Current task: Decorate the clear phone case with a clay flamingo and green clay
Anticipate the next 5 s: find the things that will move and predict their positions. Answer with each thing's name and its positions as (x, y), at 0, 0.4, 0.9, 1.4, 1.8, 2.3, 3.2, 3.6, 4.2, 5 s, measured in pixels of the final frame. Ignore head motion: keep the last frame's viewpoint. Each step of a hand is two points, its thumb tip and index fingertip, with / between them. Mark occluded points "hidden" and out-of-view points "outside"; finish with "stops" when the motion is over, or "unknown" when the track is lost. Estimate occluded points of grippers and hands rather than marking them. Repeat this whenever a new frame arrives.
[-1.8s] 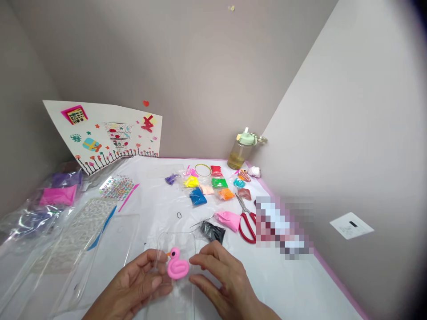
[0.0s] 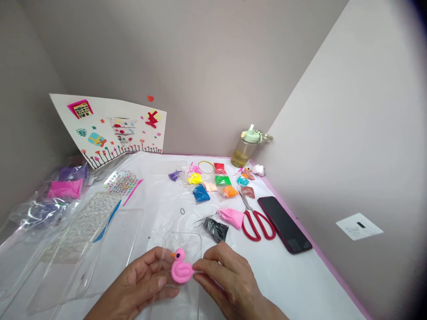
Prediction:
clear phone case with pink clay flamingo: (177, 284) (179, 286) (179, 287) (179, 288) (178, 288) (178, 288) (173, 285) (174, 278) (175, 275) (174, 287)
left hand: (170, 271)/(175, 262) (171, 273)/(177, 267) (172, 274)/(177, 268) (172, 273)/(178, 268) (172, 274)/(176, 268) (172, 275)/(177, 269) (170, 271)/(175, 261) (170, 266)/(170, 248) (161, 271)/(162, 247) (163, 263)/(163, 265)
right hand: (197, 274)/(193, 270) (197, 273)/(192, 270) (196, 277)/(194, 270) (197, 282)/(194, 278) (197, 284)/(193, 280) (197, 276)/(193, 275) (196, 287)/(198, 272) (200, 265)/(197, 249) (201, 256)/(206, 269) (224, 192)/(223, 183)

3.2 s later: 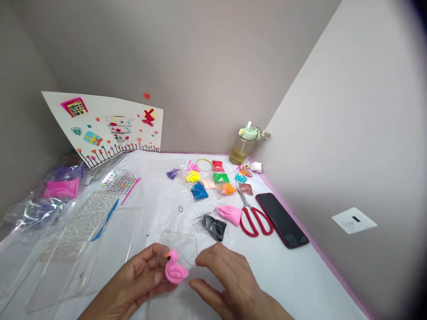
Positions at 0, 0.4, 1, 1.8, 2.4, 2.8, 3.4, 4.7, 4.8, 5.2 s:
clear phone case with pink clay flamingo: (171, 281) (172, 275) (173, 271) (171, 281) stops
bag of orange clay: (227, 188) (227, 188) (227, 188) (225, 189) (187, 268) (181, 281) (184, 297) (211, 240) (210, 245) (193, 268)
small piece of orange clay: hidden hidden hidden hidden hidden hidden hidden (168, 289) (165, 282) (177, 286)
left hand: (168, 267)/(173, 258) (169, 263)/(169, 246) (160, 268)/(160, 245) (161, 260)/(161, 262) (160, 274)/(166, 270) (168, 280)/(174, 281) (173, 295)/(184, 290) (169, 289)/(174, 299) (161, 271)/(170, 295) (173, 280)/(180, 275)
right hand: (194, 282)/(196, 268) (198, 262)/(195, 246) (199, 253)/(205, 265) (222, 190)/(221, 180) (194, 266)/(191, 258) (185, 285)/(178, 282) (188, 297)/(181, 287) (210, 234)/(219, 231) (210, 236)/(218, 231) (194, 264)/(196, 252)

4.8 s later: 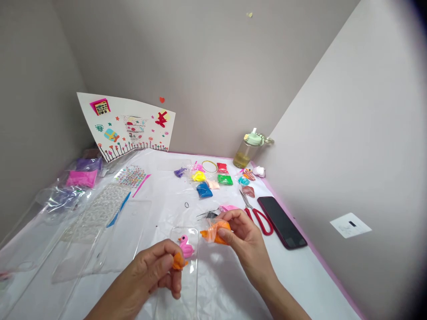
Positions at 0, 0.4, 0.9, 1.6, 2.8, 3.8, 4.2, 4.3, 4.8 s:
bag of orange clay: (218, 232) (204, 249) (230, 190) stops
small piece of orange clay: (178, 261) (187, 267) (177, 251) (189, 269) (172, 263) (176, 266) (184, 276) (188, 282) (190, 268)
left hand: (175, 251)/(181, 273) (184, 261)/(189, 260) (179, 249)/(184, 243) (189, 274)/(193, 274) (177, 249)/(184, 276) (180, 252)/(185, 273) (187, 273)/(184, 287) (186, 270)/(185, 290) (186, 270)/(189, 267)
right hand: (218, 225)/(224, 223) (202, 250)/(204, 239) (221, 224)/(220, 212) (191, 273)/(188, 279) (204, 262)/(195, 265) (205, 267)/(194, 267) (179, 307)/(183, 273) (179, 301)/(184, 273) (192, 274)/(189, 270)

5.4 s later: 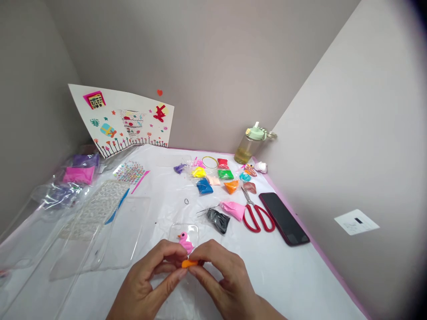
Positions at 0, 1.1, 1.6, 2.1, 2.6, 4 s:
small piece of orange clay: (189, 264) (180, 259) (182, 259) (182, 257) (183, 257) (185, 252)
left hand: (185, 265)/(190, 261) (178, 260)/(184, 261) (181, 260)/(181, 262) (180, 256)/(178, 259) (178, 256)/(171, 259) (177, 253)/(177, 259)
right hand: (192, 268)/(188, 264) (193, 260)/(194, 265) (195, 264)/(196, 265) (192, 266)/(193, 265) (188, 268)/(191, 245) (187, 256)/(188, 244)

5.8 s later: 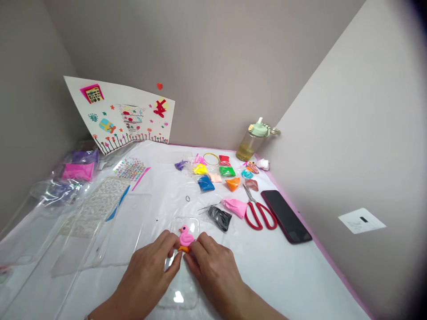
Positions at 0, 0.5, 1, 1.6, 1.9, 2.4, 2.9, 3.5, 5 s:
small piece of orange clay: (184, 249) (184, 249) (188, 251) (190, 244) (185, 246) (181, 249) (183, 241) (181, 240) (180, 248)
left hand: (175, 251)/(178, 255) (176, 250)/(178, 256) (169, 261)/(174, 243) (171, 243)/(167, 232) (171, 245)/(176, 239) (169, 246)/(175, 245) (181, 246)/(180, 243) (174, 243)/(181, 242) (169, 242)/(171, 246)
right hand: (190, 249)/(191, 256) (189, 250)/(190, 257) (203, 256)/(201, 226) (195, 256)/(186, 243) (188, 260)/(183, 244) (183, 265)/(179, 246) (186, 257)/(180, 238) (184, 262)/(177, 240) (190, 266)/(177, 254)

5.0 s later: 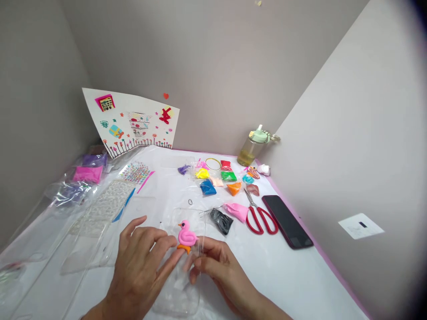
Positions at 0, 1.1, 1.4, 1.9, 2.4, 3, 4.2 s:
clear phone case with pink clay flamingo: (183, 258) (184, 256) (184, 255) (183, 253) (184, 254) (185, 258) (184, 246)
small piece of orange clay: (184, 248) (185, 247) (185, 246) (185, 246) (186, 245) (189, 249) (186, 239)
left hand: (174, 242)/(176, 246) (175, 244)/(179, 248) (175, 245)/(179, 249) (180, 249)/(181, 253) (177, 249)/(180, 249) (181, 241)/(183, 236) (179, 231)/(180, 235)
right hand: (193, 265)/(181, 254) (192, 264)/(181, 250) (191, 264)/(181, 248) (188, 264)/(180, 246) (191, 262)/(183, 245) (196, 260)/(187, 246) (197, 248)/(202, 245)

